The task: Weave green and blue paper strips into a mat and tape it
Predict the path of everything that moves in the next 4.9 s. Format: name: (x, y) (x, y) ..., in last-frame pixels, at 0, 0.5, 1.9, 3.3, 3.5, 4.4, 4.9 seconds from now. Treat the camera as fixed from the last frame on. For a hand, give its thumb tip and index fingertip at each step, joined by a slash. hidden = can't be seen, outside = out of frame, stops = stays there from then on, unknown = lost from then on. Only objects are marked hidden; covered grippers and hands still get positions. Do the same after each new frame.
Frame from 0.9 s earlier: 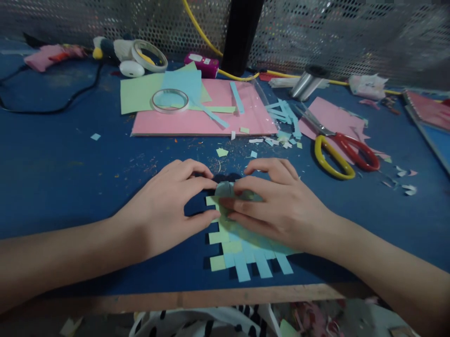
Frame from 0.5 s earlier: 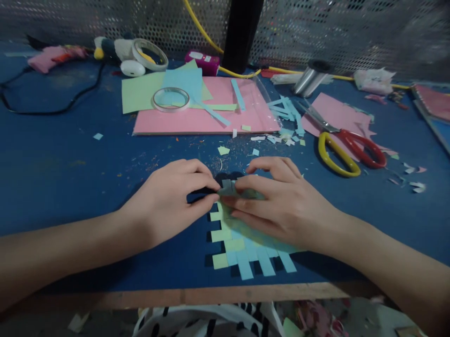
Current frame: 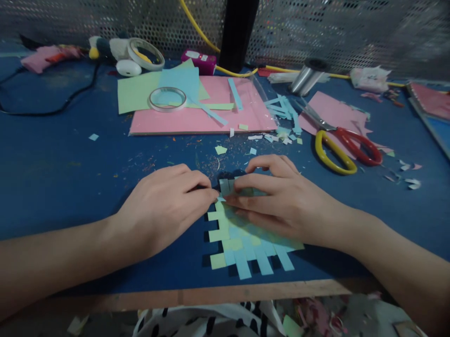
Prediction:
left hand: (208, 197)/(212, 199) (202, 202)/(216, 195) (210, 208)/(219, 202) (222, 217)/(214, 196) (220, 216)/(215, 197) (223, 205)/(212, 195) (221, 206)/(213, 197)
right hand: (243, 205)/(228, 205) (243, 202)/(234, 208) (280, 153)/(258, 163) (262, 206)/(270, 195) (264, 206)/(271, 197) (264, 206)/(267, 194) (265, 206)/(271, 198)

